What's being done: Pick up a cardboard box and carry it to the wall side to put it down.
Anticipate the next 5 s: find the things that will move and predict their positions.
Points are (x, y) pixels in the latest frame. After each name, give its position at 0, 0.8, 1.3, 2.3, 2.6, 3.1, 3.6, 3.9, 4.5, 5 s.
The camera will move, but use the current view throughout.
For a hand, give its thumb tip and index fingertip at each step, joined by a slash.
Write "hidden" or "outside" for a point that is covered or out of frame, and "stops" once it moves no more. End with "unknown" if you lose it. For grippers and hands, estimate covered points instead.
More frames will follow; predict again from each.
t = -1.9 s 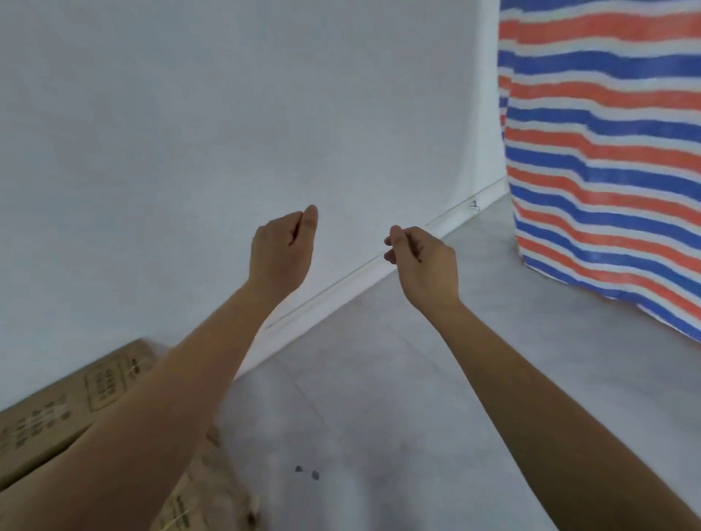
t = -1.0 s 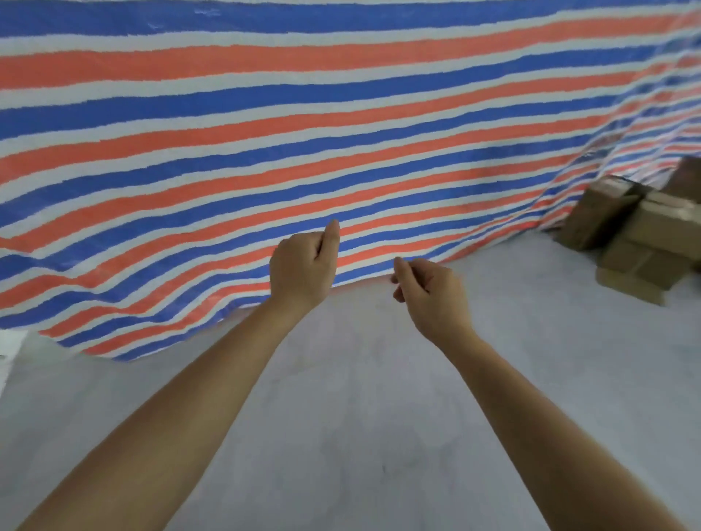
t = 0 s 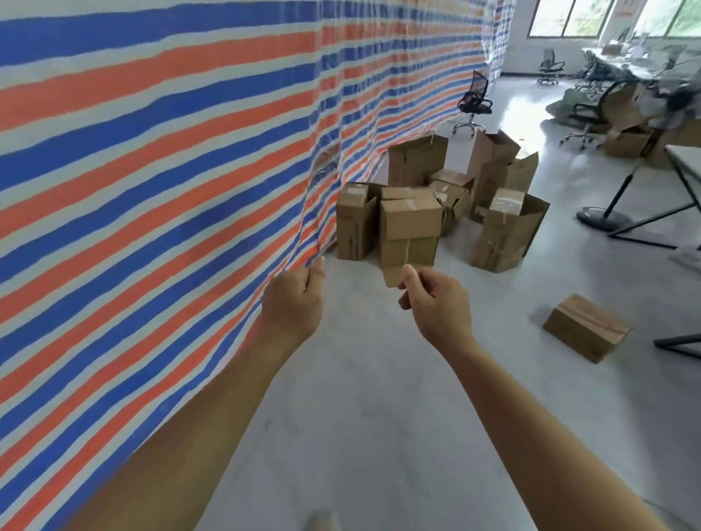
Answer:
brown cardboard box with white tape and green logo: (410, 234) (410, 234) (410, 234) (410, 234) (410, 234) (406, 240) (410, 252) (413, 262) (446, 257) (446, 269)
left hand: (326, 257)/(305, 240) (435, 145)/(433, 160) (422, 124)/(425, 133) (413, 183)/(410, 187) (400, 200)/(384, 200) (389, 217)/(386, 229) (396, 214)/(394, 229) (389, 210)/(393, 221) (413, 221)/(413, 221) (405, 236)/(401, 244)
right hand: (407, 266)/(398, 291) (475, 161)/(467, 173) (455, 137)/(453, 146) (447, 187)/(447, 191) (434, 204)/(439, 203) (423, 203)/(432, 202) (422, 212)/(426, 210) (420, 214)/(421, 217) (418, 208)/(437, 215) (453, 212)/(451, 215)

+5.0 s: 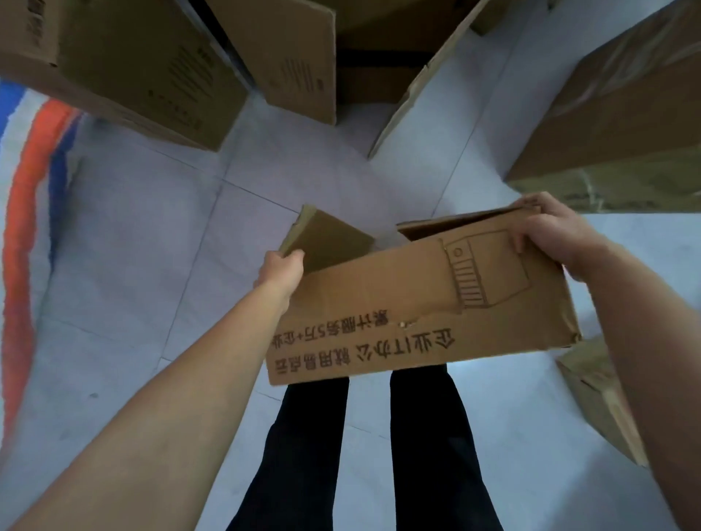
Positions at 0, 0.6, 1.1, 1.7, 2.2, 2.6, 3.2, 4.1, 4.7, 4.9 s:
brown cardboard box with white tape and green logo: (418, 296) (411, 304) (276, 286) outside outside outside outside outside outside outside
left hand: (298, 248)/(287, 258) (257, 274)/(260, 298) outside unknown
right hand: (513, 242)/(501, 212) (497, 211)/(496, 213) (397, 171)/(428, 149) unknown

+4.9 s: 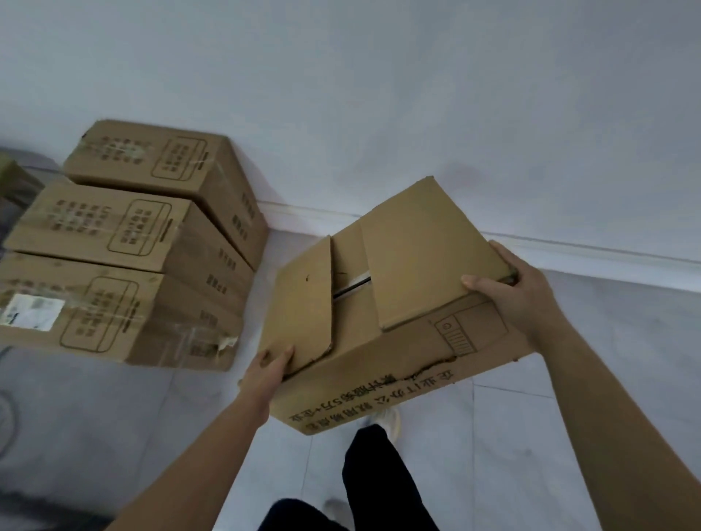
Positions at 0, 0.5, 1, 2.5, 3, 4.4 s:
brown cardboard box with white tape and green logo: (389, 307) (345, 257) (317, 278) (322, 252) (337, 273) (353, 294)
left hand: (295, 341)/(273, 350) (296, 305)/(300, 317) (288, 236)/(272, 241) (272, 241)/(269, 244) (274, 251)/(284, 269) (288, 288)/(284, 295)
right hand: (462, 277)/(480, 241) (362, 242)/(371, 217) (326, 351)/(313, 342) (334, 299)/(363, 276) (341, 281)/(382, 267) (382, 326)/(388, 328)

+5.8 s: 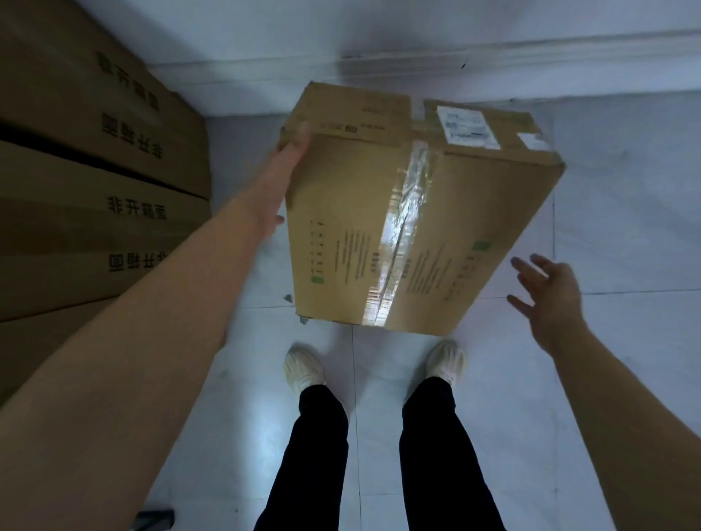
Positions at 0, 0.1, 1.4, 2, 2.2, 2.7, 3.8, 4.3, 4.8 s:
brown cardboard box with white tape and green logo: (411, 208) (433, 214) (485, 251) (466, 251) (446, 225) (405, 197) (382, 318) (354, 307) (293, 270)
left hand: (295, 121)/(295, 144) (322, 117)/(335, 155) (384, 203)/(377, 220) (376, 220)/(406, 233) (312, 199)/(348, 206) (248, 251)/(281, 245) (295, 288)/(287, 299) (246, 383)/(237, 351) (187, 346)/(184, 321)
right hand: (538, 271)/(525, 257) (478, 240)/(468, 232) (498, 233)/(511, 232) (550, 249)/(547, 258) (560, 240)/(528, 244) (533, 275)/(507, 270) (484, 297)/(488, 315) (465, 403)/(470, 363) (416, 328)/(420, 294)

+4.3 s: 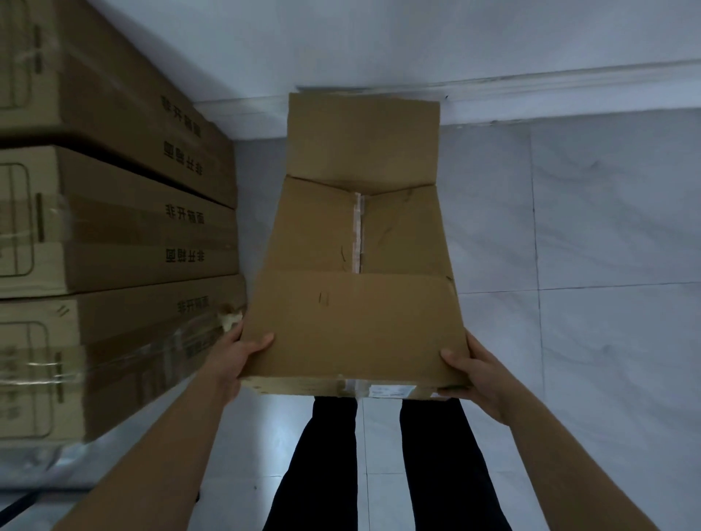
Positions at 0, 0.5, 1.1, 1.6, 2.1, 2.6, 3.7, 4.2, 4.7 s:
brown cardboard box with white tape and green logo: (356, 282) (307, 255) (269, 164) (262, 117) (249, 88) (251, 135) (265, 136) (269, 138) (286, 168)
left hand: (275, 338)/(267, 318) (232, 310)/(228, 293) (213, 215)/(185, 229) (209, 163)/(219, 179) (212, 116)/(206, 132) (224, 150)/(198, 84) (255, 83)/(249, 105) stops
right hand: (440, 352)/(446, 326) (401, 295)/(406, 272) (343, 184)/(402, 169) (343, 152)/(369, 149) (323, 124)/(355, 122) (324, 195)/(358, 166) unknown

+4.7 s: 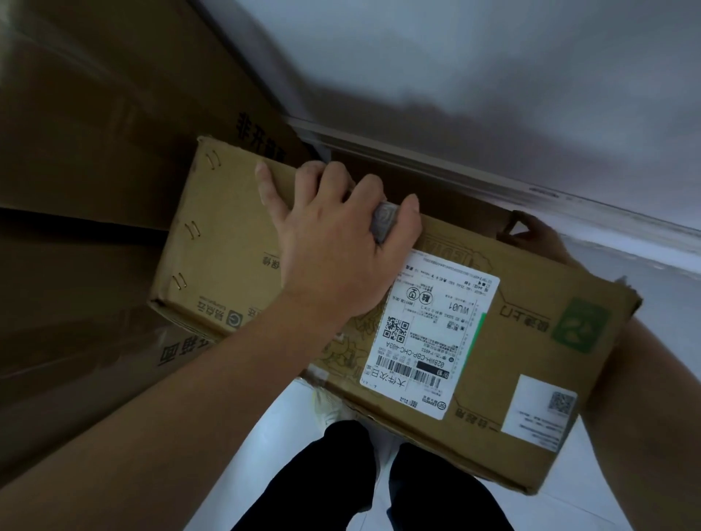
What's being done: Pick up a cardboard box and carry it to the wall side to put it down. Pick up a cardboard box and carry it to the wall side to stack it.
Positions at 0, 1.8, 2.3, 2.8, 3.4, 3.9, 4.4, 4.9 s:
brown cardboard box with white tape and green logo: (389, 312) (371, 177) (316, 182) (316, 182) hidden hidden hidden hidden
left hand: (403, 192)/(374, 213) (342, 23)/(287, 18) (408, 49)/(367, 136) unknown
right hand: (493, 232)/(504, 216) (565, 258)/(509, 267) (664, 251)/(588, 276) unknown

